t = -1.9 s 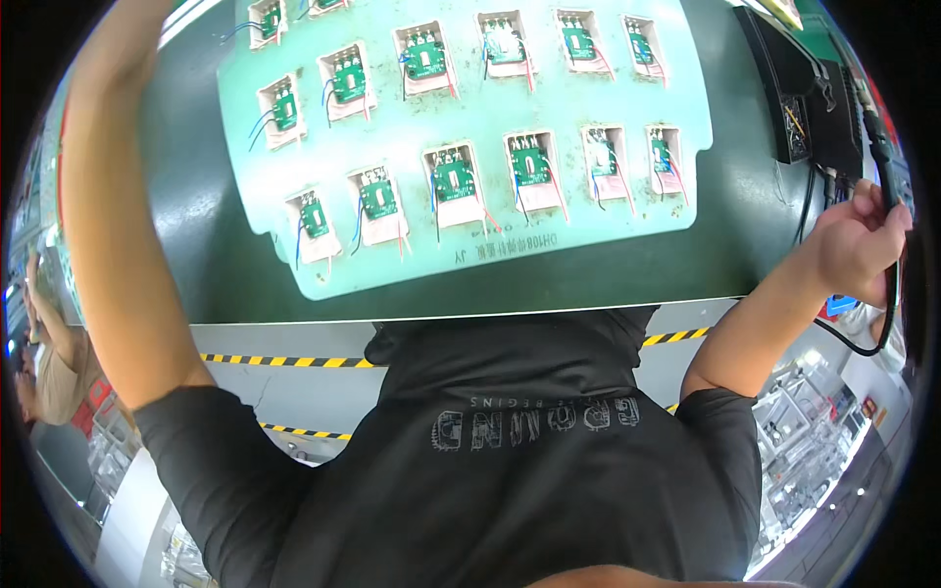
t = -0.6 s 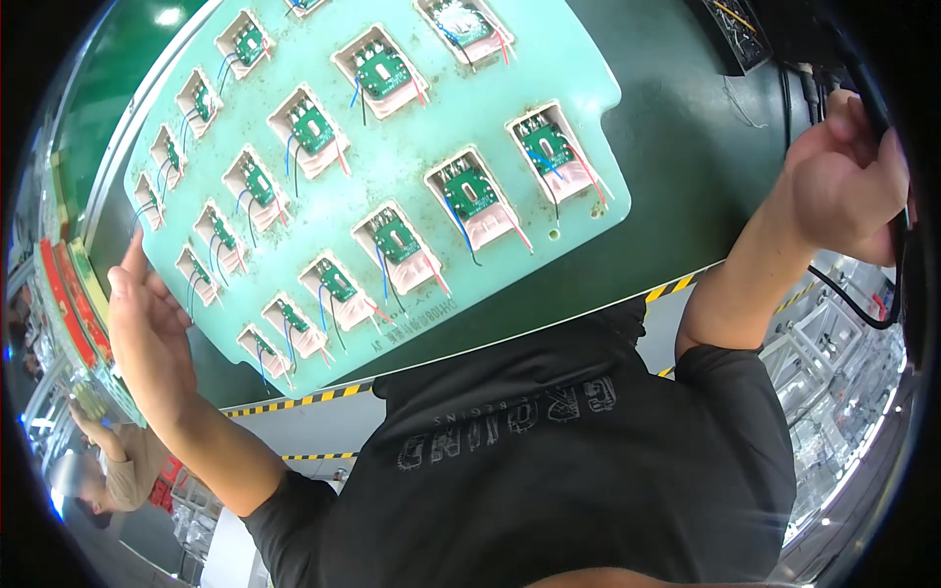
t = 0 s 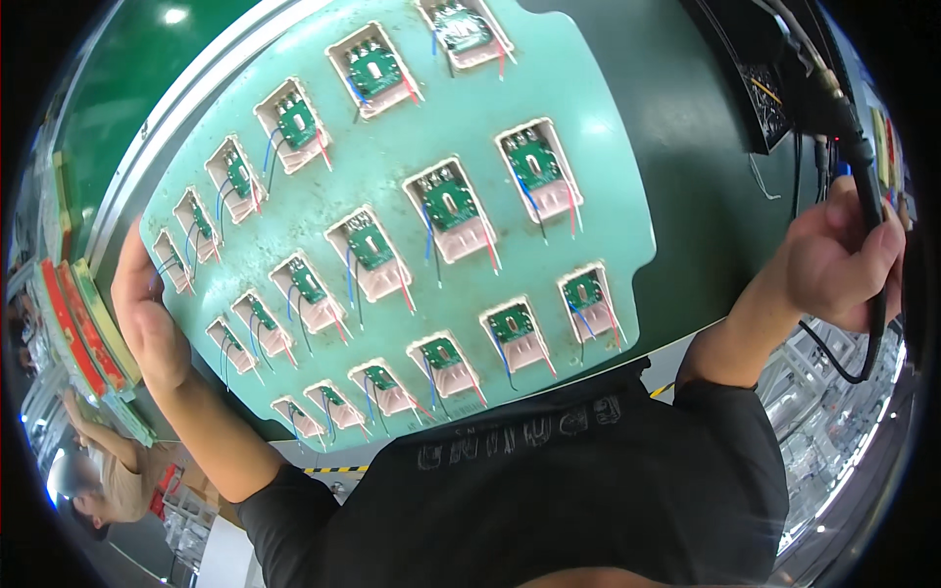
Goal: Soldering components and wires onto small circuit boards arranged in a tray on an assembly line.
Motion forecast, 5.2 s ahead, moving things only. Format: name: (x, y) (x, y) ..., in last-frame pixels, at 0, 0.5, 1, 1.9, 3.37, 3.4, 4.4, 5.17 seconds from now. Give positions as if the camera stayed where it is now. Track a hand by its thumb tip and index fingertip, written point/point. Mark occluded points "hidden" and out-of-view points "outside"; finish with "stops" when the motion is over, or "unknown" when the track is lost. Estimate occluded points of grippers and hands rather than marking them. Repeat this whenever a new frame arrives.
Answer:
black soldering iron: (856, 144) (844, 132) (843, 129) (842, 115) (840, 113) (841, 115) (837, 110) (836, 148)
left hand: (149, 318)/(155, 208) (125, 315)/(154, 235) (104, 379)/(166, 231) (110, 315)/(126, 247) (107, 287)/(124, 231) (108, 283)/(125, 228) (105, 271)/(145, 249) (68, 319)/(121, 310)
right hand: (890, 235)/(868, 216) (891, 266)/(870, 236) (895, 265)/(863, 226) (892, 236)/(886, 212) (881, 206)/(878, 201) (881, 207)/(878, 203) (882, 202)/(879, 210) (896, 218)/(875, 219)

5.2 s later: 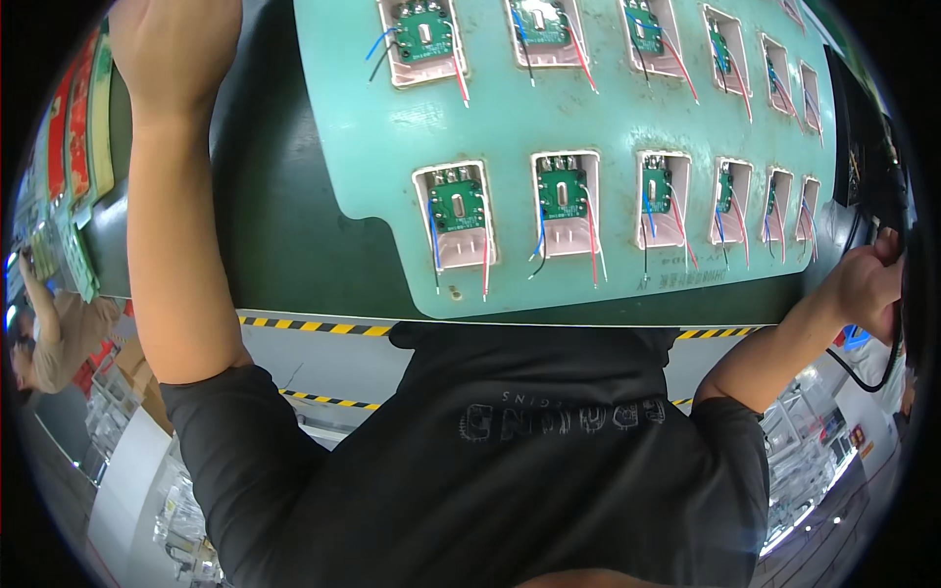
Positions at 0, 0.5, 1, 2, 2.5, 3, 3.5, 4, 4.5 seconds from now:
black soldering iron: (895, 206) hidden (788, 407) (758, 368) (745, 358) (737, 363) (754, 358) (778, 367) (769, 353)

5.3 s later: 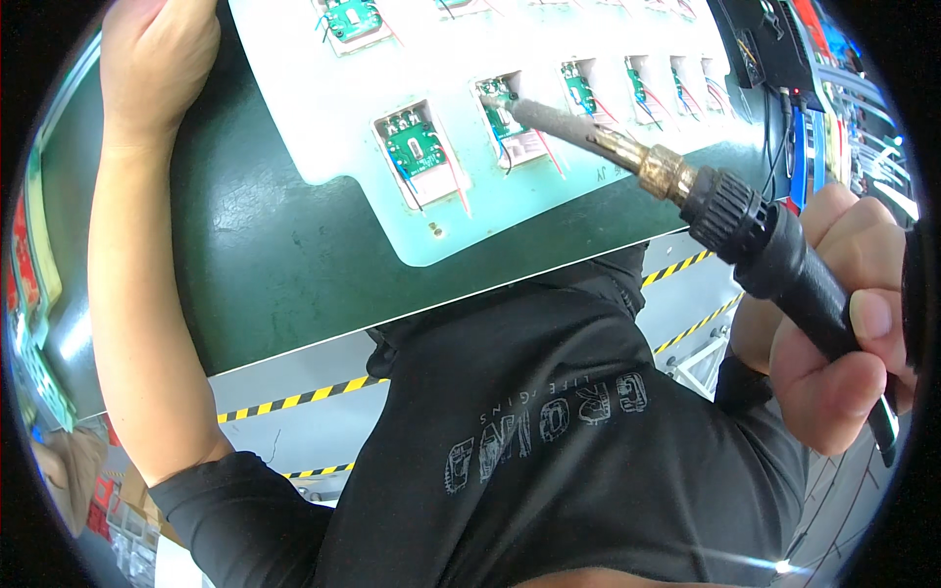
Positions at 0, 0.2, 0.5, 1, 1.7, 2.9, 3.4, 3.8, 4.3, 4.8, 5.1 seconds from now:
black soldering iron: (718, 209) (790, 211) (856, 219) (867, 258) (821, 258) (795, 236) (797, 235) (796, 236) (797, 232) (808, 223) (815, 212)
thin piece of solder wire: hidden hidden hidden (847, 206) (715, 120) (780, 193) (775, 185) (771, 178) (766, 171) (722, 83) (722, 83)
left hand: outside outside outside (764, 332)/(842, 283) (698, 120)/(708, 107) (761, 184)/(760, 172) unknown

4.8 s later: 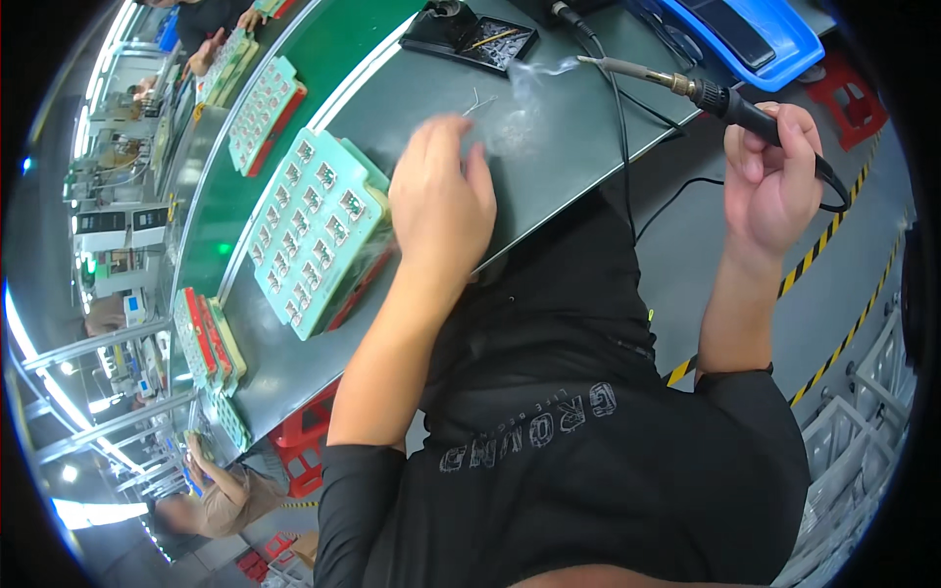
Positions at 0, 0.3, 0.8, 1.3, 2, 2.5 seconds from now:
black soldering iron: (713, 98) (648, 85) (483, 85) (368, 118) (414, 75) (417, 79)
left hand: (475, 150)/(467, 132) (624, 393)/(640, 360) (604, 451)/(623, 432) (543, 429)/(547, 415) (148, 418)/(125, 441) (265, 391)/(243, 393)

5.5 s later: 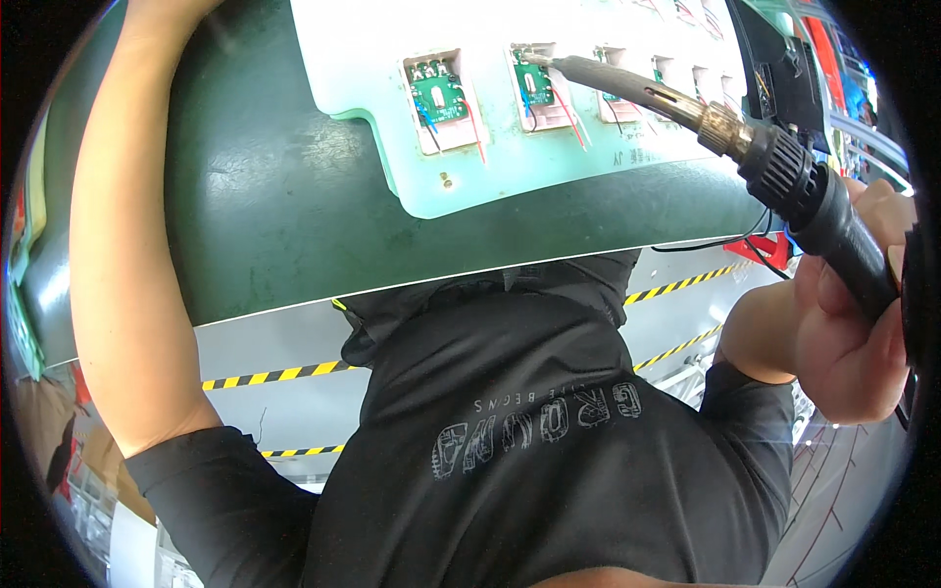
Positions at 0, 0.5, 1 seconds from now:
black soldering iron: (776, 165) (756, 150) (812, 165)
right hand: (899, 309)/(860, 282) (887, 287)/(853, 263) unknown

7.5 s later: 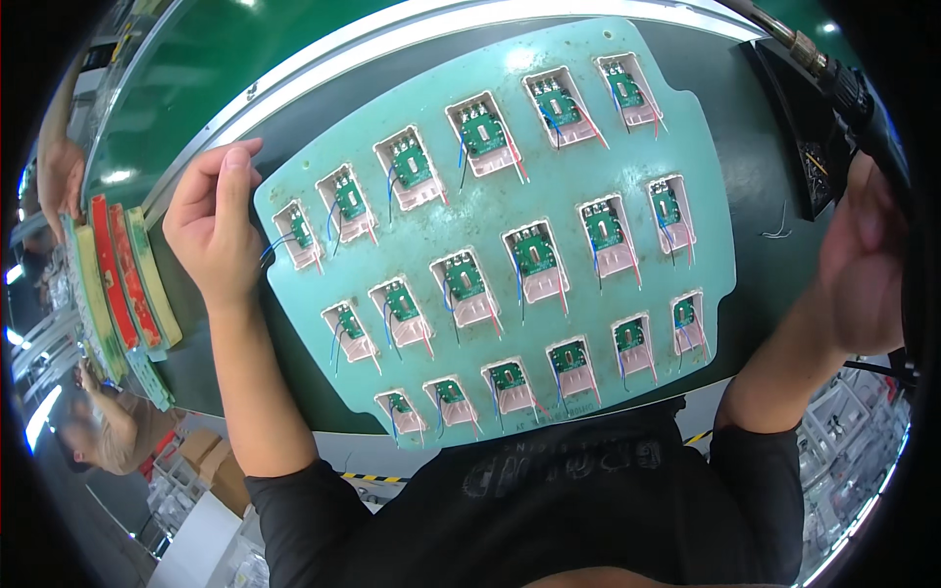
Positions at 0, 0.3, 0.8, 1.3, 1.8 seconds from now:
black soldering iron: (844, 85) (845, 94) (822, 66) (835, 57) hidden
mint green cover plate with cutouts: (500, 243) (500, 243) (500, 243) (486, 191) (59, 316)
left hand: (236, 151)/(250, 142) (241, 159)/(255, 147) (180, 175)/(228, 188) (270, 350)/(321, 301) (120, 446)/(103, 414)

